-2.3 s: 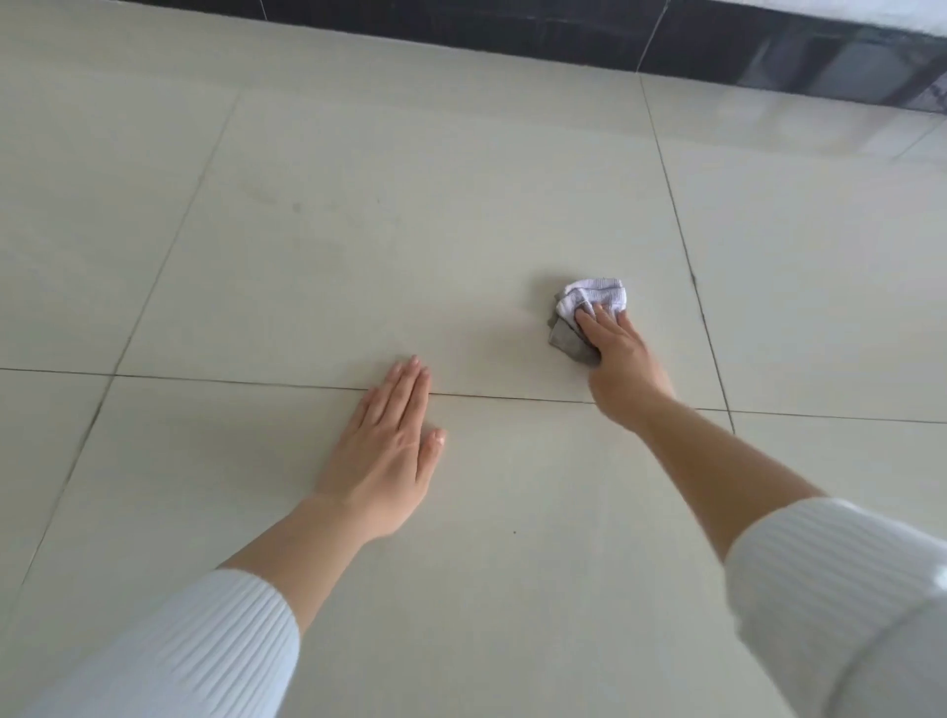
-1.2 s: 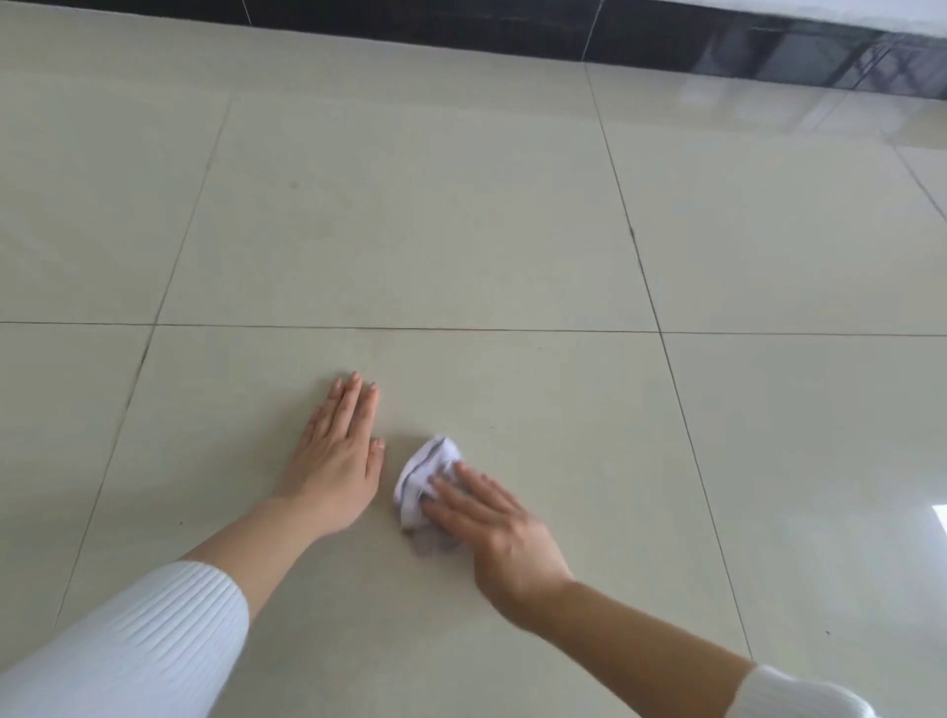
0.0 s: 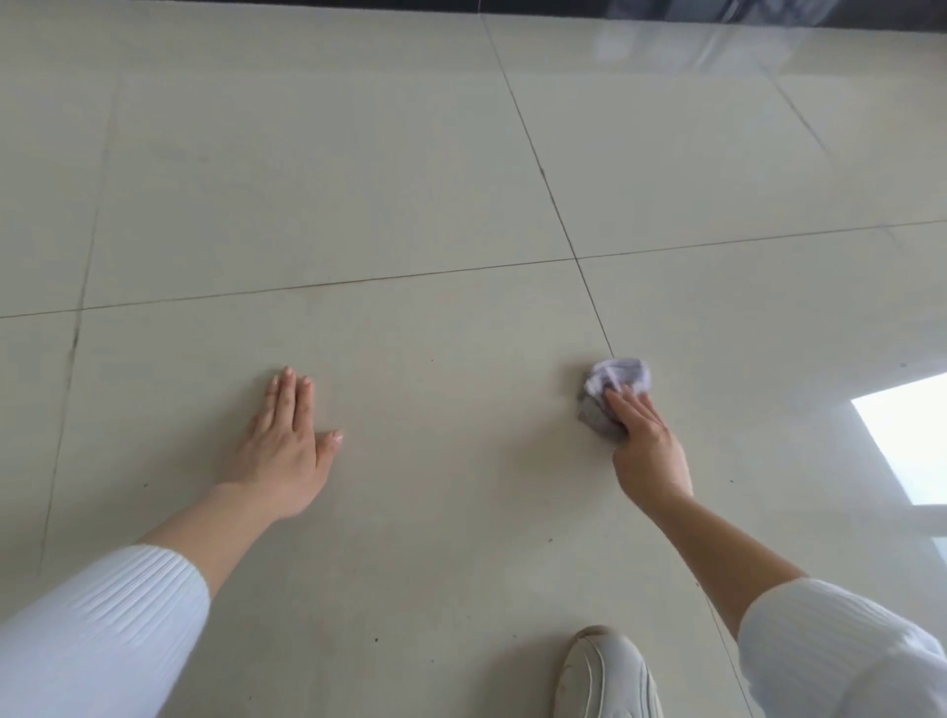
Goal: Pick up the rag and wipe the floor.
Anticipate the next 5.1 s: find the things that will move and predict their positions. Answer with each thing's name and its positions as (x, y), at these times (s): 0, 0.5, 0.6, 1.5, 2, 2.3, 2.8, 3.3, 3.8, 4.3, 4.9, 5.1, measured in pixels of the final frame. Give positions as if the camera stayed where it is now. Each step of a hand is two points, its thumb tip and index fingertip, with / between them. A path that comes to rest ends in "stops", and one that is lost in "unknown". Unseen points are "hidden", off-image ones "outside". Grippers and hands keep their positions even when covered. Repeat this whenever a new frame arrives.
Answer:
white-gray striped rag: (613, 395) (381, 623) (383, 620) (354, 456) (399, 349) (336, 436) (271, 309) (395, 184) (333, 177) (222, 250) (176, 126) (148, 221)
left hand: (332, 424)/(296, 375) (331, 426)/(296, 377) (332, 425)/(296, 376) (266, 438)/(229, 410) (268, 438)/(238, 411) (234, 388)/(202, 365) (175, 348)/(150, 329) (144, 290)/(125, 272) (142, 273)/(116, 250) (147, 274)/(117, 254) (151, 276)/(125, 259) (151, 275)/(128, 261)
right hand: (638, 444)/(612, 382) (428, 631)/(386, 619) (435, 612)/(395, 611) (414, 474)/(361, 456) (432, 394)/(396, 352) (398, 428)/(349, 427) (313, 334)/(276, 316) (402, 212)/(389, 180) (362, 199)/(331, 175) (277, 252)/(226, 250) (211, 145)/(173, 118) (212, 222)/(147, 216)

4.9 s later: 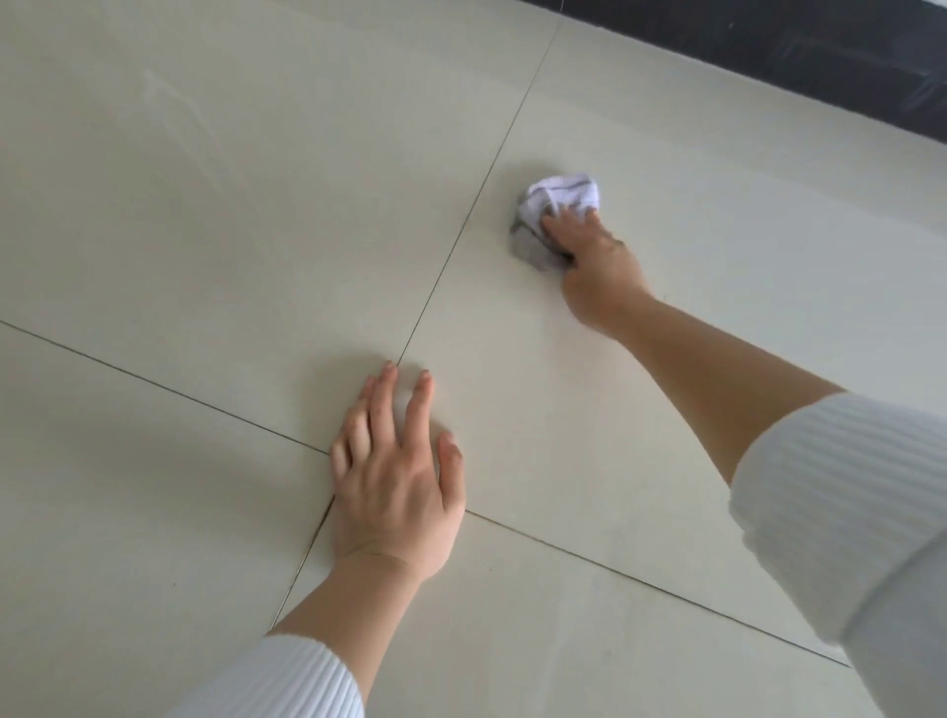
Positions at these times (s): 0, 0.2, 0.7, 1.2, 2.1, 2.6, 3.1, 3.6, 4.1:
white-gray striped rag: (553, 219) (467, 347) (593, 338) outside outside (633, 565) outside outside (519, 571)
left hand: (440, 438)/(418, 385) (441, 439)/(421, 388) (448, 442)/(421, 379) (435, 578)/(396, 473) outside outside outside outside outside
right hand: (582, 261)/(554, 206) (538, 380)/(470, 340) (625, 403)/(591, 327) outside outside (637, 638)/(615, 539) outside outside (523, 639)/(523, 536)

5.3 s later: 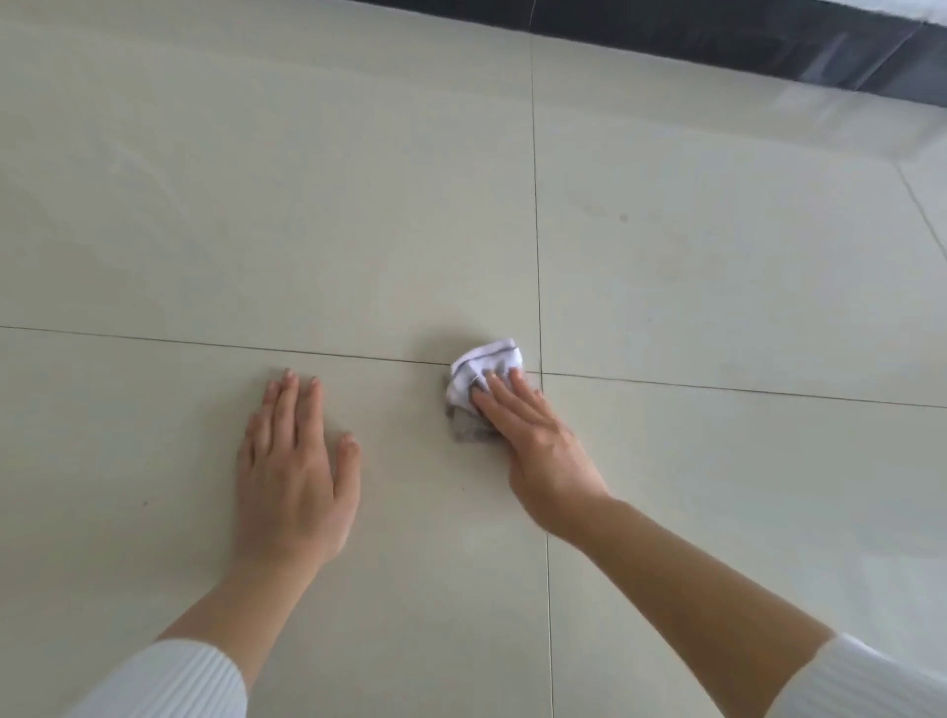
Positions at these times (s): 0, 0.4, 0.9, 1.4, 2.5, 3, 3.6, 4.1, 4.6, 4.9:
white-gray striped rag: (482, 389) (480, 441) (436, 343) (552, 264) (444, 135) (493, 116) (401, 231) (357, 257) (438, 210) (327, 169)
left hand: (342, 438)/(308, 387) (345, 440)/(315, 393) (337, 438)/(312, 390) (364, 301)/(317, 266) (366, 307)/(320, 275) (366, 310)/(320, 280) (366, 308)/(322, 278) (329, 303)/(319, 267) (154, 326)/(134, 284) (156, 328)/(135, 285)
right hand: (534, 443)/(481, 384) (551, 496)/(481, 433) (481, 389)/(432, 343) (577, 296)/(551, 254) (462, 181)/(444, 133) (494, 161)/(491, 117) (469, 251)/(409, 222) (407, 297)/(352, 251) (455, 262)/(440, 202) (351, 209)/(324, 165)

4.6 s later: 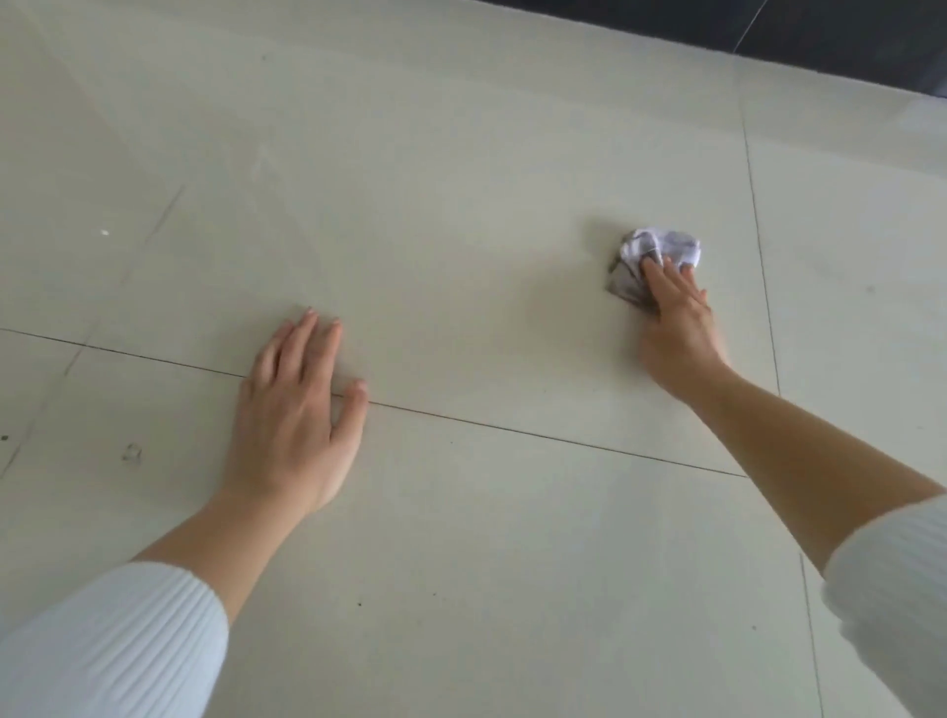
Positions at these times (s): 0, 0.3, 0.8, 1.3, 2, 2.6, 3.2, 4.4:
white-gray striped rag: (653, 265) (528, 208) (703, 305) (366, 541) (552, 383) (662, 549) outside outside
left hand: (355, 382)/(329, 328) (356, 384)/(330, 329) (357, 386)/(332, 330) (356, 388)/(336, 334) (328, 407)/(325, 346) (301, 623)/(316, 541) (285, 690)/(305, 586) outside/(198, 644)
right hand: (668, 328)/(652, 255) (550, 255)/(522, 203) (713, 369)/(701, 288) (432, 637)/(370, 537) (583, 458)/(550, 367) (713, 649)/(661, 531) outside outside

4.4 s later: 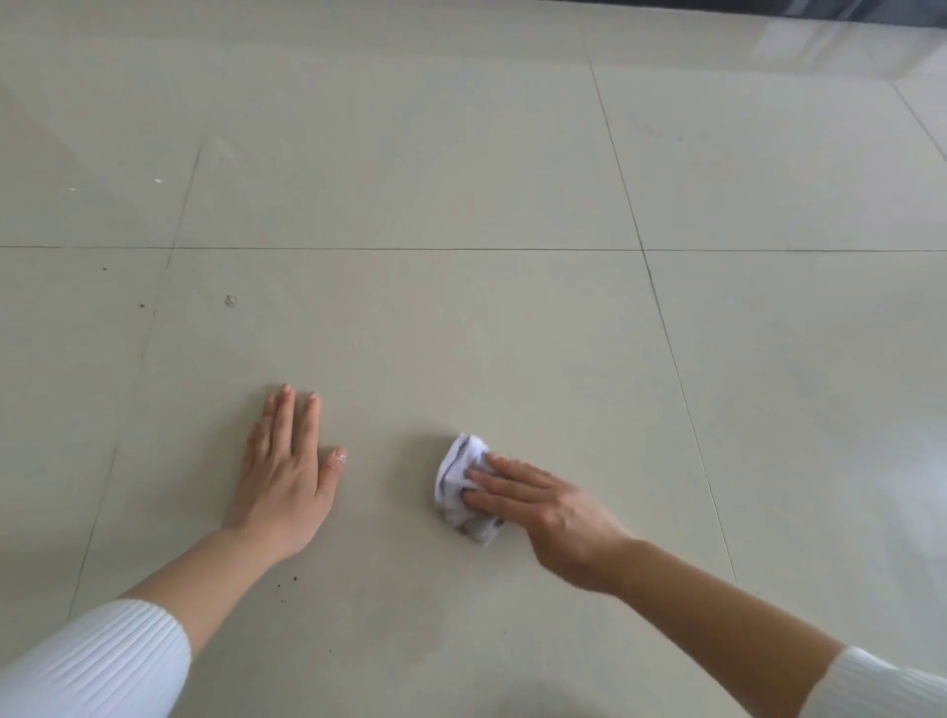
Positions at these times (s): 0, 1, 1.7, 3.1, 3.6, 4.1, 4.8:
white-gray striped rag: (469, 487) (518, 348) (341, 401) (350, 257) (377, 568) (403, 607) outside
left hand: (337, 448)/(307, 402) (216, 492)/(156, 440) (213, 431)/(178, 397) (281, 347)/(278, 325) (324, 434)/(301, 389) (330, 461)/(307, 413) outside
right hand: (536, 504)/(474, 481) (547, 401)/(517, 338) (407, 426)/(347, 401) (399, 289)/(349, 261) (437, 585)/(370, 578) (429, 579)/(425, 531) outside

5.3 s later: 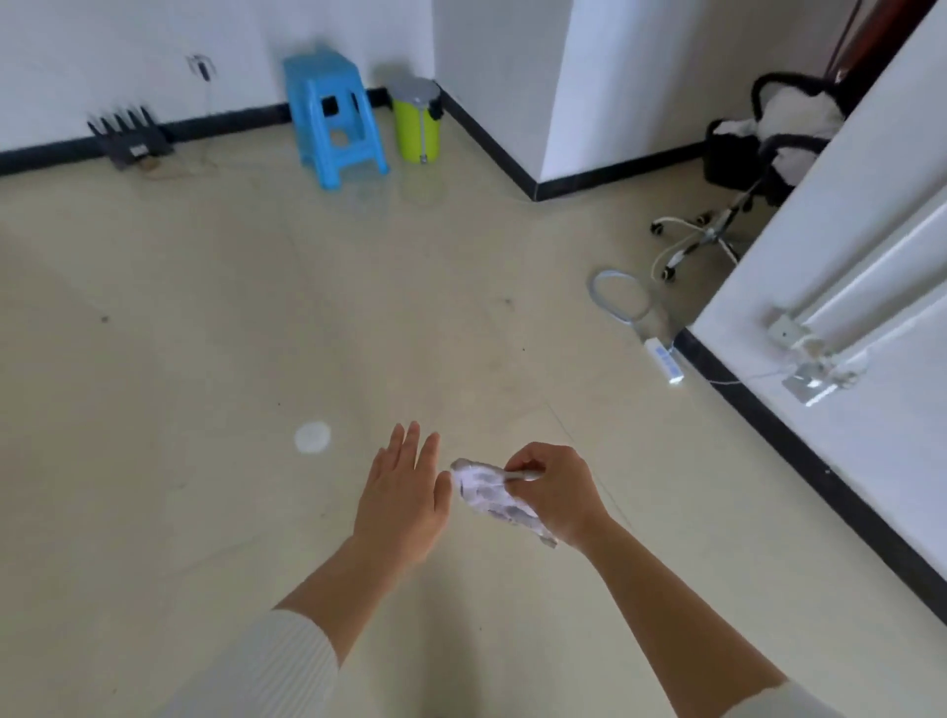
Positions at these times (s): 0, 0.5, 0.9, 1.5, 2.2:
white-gray striped rag: (500, 497) (347, 159) (320, 15) outside outside
left hand: (443, 467)/(431, 426) (289, 156)/(272, 129) (261, 25)/(243, 3) outside (294, 4)/(289, 7)
right hand: (519, 486)/(506, 481) (352, 138)/(340, 135) outside outside outside

